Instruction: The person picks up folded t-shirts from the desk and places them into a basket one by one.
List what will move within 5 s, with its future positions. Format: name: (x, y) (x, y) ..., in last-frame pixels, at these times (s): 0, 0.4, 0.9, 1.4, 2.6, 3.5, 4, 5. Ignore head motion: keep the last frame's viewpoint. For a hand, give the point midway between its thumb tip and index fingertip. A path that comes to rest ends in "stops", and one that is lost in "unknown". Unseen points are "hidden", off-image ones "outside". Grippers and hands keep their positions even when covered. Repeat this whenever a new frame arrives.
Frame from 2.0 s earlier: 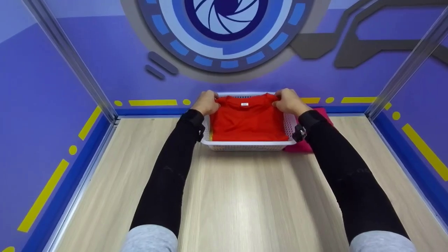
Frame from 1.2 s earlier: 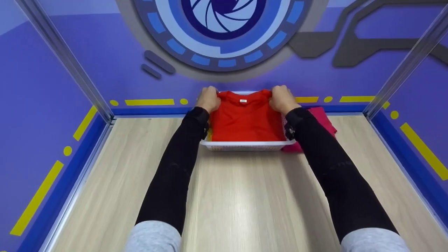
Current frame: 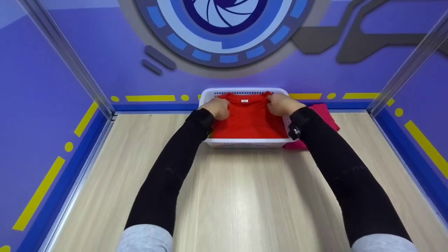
dark pink folded t-shirt: (316, 124) (316, 124) (316, 124) (316, 124) (316, 124) (310, 132) (312, 148) (311, 172)
left hand: (232, 113) (239, 131) (234, 142) (235, 140) (240, 171) stops
right hand: (271, 108) (267, 128) (267, 141) (269, 138) (306, 124) (307, 131) (312, 147) (308, 169)

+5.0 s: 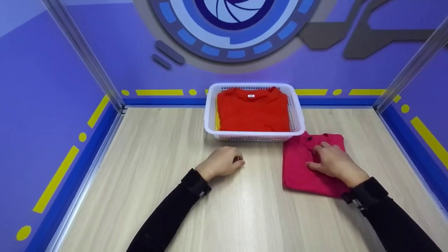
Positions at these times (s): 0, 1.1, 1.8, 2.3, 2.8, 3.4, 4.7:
dark pink folded t-shirt: (315, 164) (285, 170) (269, 171) (273, 172) (266, 173) (260, 176) (260, 176)
left hand: (246, 166) (250, 162) (254, 173) (258, 168) (251, 170) (244, 170) (231, 154)
right hand: (312, 162) (285, 168) (270, 168) (287, 164) (280, 166) (276, 164) (282, 153)

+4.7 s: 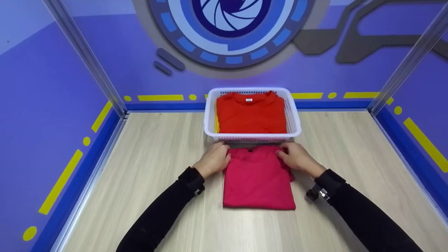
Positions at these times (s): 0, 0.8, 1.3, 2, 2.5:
dark pink folded t-shirt: (258, 176) (258, 176) (257, 169) (256, 155) (259, 144)
left hand: (230, 156) (234, 155) (232, 147) (232, 138) (233, 131)
right hand: (280, 155) (279, 153) (285, 145) (291, 135) (298, 124)

